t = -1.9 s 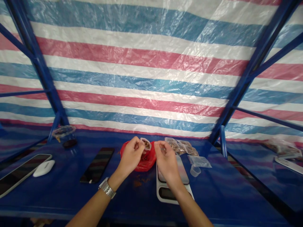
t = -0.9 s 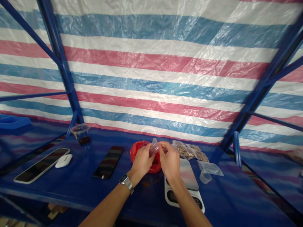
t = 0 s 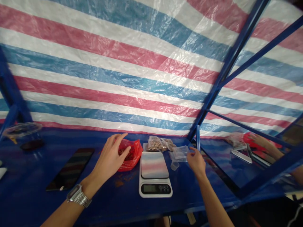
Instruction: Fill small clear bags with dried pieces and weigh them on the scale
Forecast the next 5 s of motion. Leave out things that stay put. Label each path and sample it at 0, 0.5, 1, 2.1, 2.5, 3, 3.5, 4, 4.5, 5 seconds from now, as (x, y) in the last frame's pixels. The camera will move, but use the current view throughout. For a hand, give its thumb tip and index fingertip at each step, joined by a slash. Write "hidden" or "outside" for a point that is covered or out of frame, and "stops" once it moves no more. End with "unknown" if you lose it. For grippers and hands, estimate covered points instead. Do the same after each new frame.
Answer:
small clear zip bag: (154, 143) (154, 143) (161, 143) (138, 146) (141, 156) (139, 151) (128, 143) (128, 141) (128, 143) (126, 145)
left hand: (128, 146)/(127, 134) (131, 146)/(130, 136) (130, 146)/(129, 138) (139, 145)/(138, 150) (139, 151)/(138, 159) (136, 154)/(136, 160) (125, 141)/(125, 147) (128, 153)/(127, 140) (125, 152)/(129, 138) (125, 152)/(130, 139)
right hand: (191, 153)/(190, 147) (178, 156)/(174, 154) (170, 147)/(170, 148) (136, 149)/(136, 152) (138, 154)/(137, 159) (144, 150)/(142, 154) (137, 138)/(136, 139) (129, 145)/(132, 137) (133, 142)/(133, 138) (134, 145)/(133, 141)

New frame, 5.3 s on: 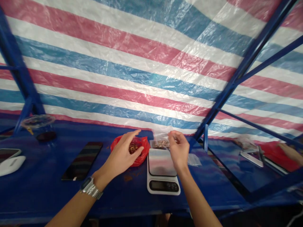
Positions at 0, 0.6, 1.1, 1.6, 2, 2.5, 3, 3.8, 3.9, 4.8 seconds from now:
red plastic bag of dried pieces: (134, 151) (134, 151) (135, 151) (134, 148) (131, 146) (131, 150) (134, 143) (135, 150) stops
small clear zip bag: (162, 134) (193, 158) hidden hidden hidden hidden hidden hidden hidden hidden
small clear zip bag: hidden hidden (162, 140) (162, 140) (162, 140) (162, 140) (160, 139) (158, 147) (160, 152) (147, 134)
left hand: (141, 145)/(140, 131) (141, 140)/(142, 133) (121, 146)/(123, 141) (114, 145)/(119, 147) (115, 141)/(123, 140) (116, 143)/(119, 137) (141, 149)/(144, 145) (159, 147)/(155, 152) (161, 150)/(155, 155) (143, 132)/(138, 137)
right hand: (172, 134)/(172, 133) (197, 155)/(193, 151) (175, 148)/(172, 143) (152, 139)/(144, 135) (150, 145)/(142, 142) (146, 149)/(140, 146) (158, 141)/(158, 137) (162, 151)/(160, 146) (163, 149)/(160, 150) (157, 136)/(154, 135)

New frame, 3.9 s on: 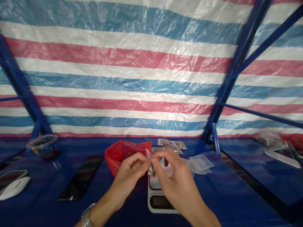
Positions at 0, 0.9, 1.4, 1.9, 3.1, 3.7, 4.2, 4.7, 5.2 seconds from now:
small clear zip bag: (151, 163) (135, 143) (134, 150) (131, 150) (197, 159) hidden hidden hidden hidden
small clear zip bag: hidden hidden hidden hidden (172, 149) (171, 147) (160, 145) (146, 153) (141, 152)
left hand: (151, 160)/(147, 167) (128, 142)/(126, 148) (135, 160)/(132, 143) (132, 158)/(134, 145) (124, 148)/(120, 135) (129, 149)/(127, 137) (150, 156)/(151, 160) (146, 151)/(145, 159) (140, 150)/(139, 158)
right hand: (153, 160)/(152, 161) (147, 145)/(147, 143) (135, 151)/(136, 146) (138, 147)/(136, 145) (208, 158)/(201, 153) (178, 148)/(177, 146) (169, 147)/(168, 148) (171, 141)/(168, 136) (167, 147)/(162, 144)

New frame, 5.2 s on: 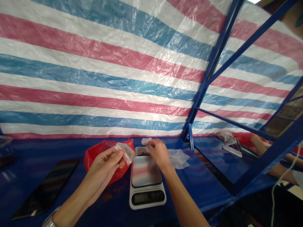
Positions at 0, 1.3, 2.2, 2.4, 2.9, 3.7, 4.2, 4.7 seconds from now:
small clear zip bag: (125, 152) (112, 151) (120, 148) (120, 146) (119, 144) (114, 152) (132, 140) (174, 156)
left hand: (124, 150)/(123, 158) (110, 146)/(109, 154) (114, 148)/(113, 155) (113, 144)/(114, 151) (108, 151)/(108, 154) (112, 159)/(113, 145) (113, 156)/(108, 139) (107, 156)/(108, 145)
right hand: (150, 146)/(146, 144) (115, 144)/(114, 149) (123, 144)/(123, 147) (123, 142)/(123, 145) (121, 141)/(126, 136) (118, 150)/(114, 149) (144, 137)/(142, 132) (179, 150)/(176, 146)

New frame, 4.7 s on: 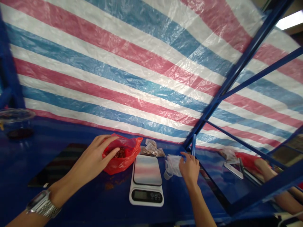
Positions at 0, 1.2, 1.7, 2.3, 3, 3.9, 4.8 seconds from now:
small clear zip bag: hidden (141, 156) (132, 166) (128, 170) (134, 149) (122, 144) (125, 142)
left hand: (118, 148)/(119, 137) (141, 156)/(139, 160) (137, 162)/(131, 168) (133, 161)/(128, 169) (132, 142)/(126, 153) (121, 152)/(123, 140) (118, 148)/(125, 138)
right hand: (182, 158)/(179, 153) (145, 156)/(143, 155) (134, 163)/(133, 172) (127, 167)/(128, 178) (142, 147)/(141, 147) (123, 147)/(127, 138) (132, 142)/(132, 134)

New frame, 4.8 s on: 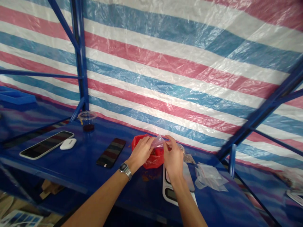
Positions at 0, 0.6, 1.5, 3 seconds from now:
small clear zip bag: (158, 142) (191, 141) (206, 172) hidden
left hand: (152, 146)/(157, 138) (152, 141)/(155, 129) (153, 138)/(156, 131) (171, 141)/(166, 145)
right hand: (166, 142)/(164, 136) (201, 148)/(202, 141) (210, 169)/(203, 164) (170, 146)/(168, 145)

